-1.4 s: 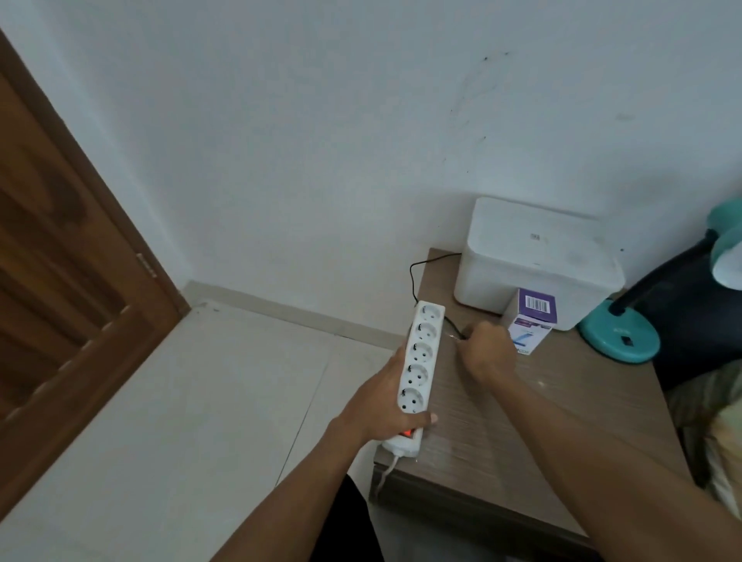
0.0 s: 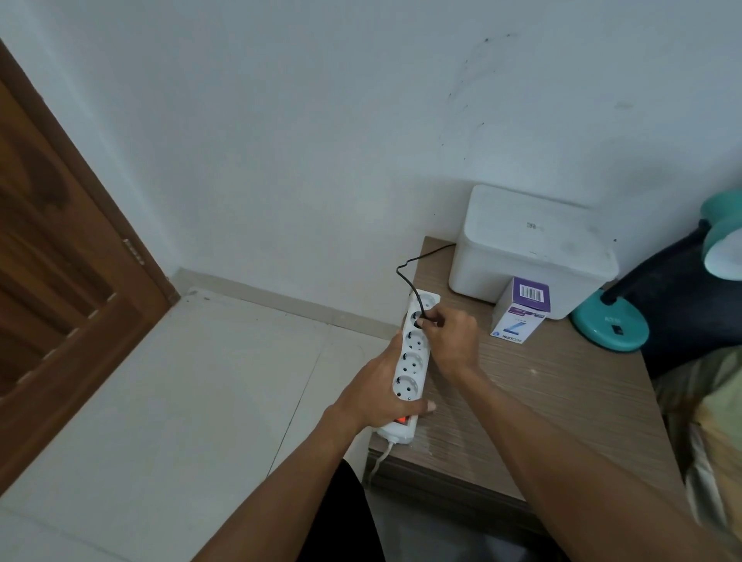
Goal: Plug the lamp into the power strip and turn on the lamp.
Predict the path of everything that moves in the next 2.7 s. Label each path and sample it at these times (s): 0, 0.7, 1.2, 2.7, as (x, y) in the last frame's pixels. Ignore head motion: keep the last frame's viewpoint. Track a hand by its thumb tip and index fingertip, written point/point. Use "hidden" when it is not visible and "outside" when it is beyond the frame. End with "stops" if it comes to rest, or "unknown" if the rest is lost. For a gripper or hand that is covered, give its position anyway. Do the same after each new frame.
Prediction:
left hand: (437, 406)/(419, 337) (511, 413)/(513, 356) (631, 369)/(618, 331) (608, 343)/(597, 316)
right hand: (423, 320)/(423, 318) (543, 390)/(542, 374) (627, 368)/(642, 340) (617, 347)/(623, 327)

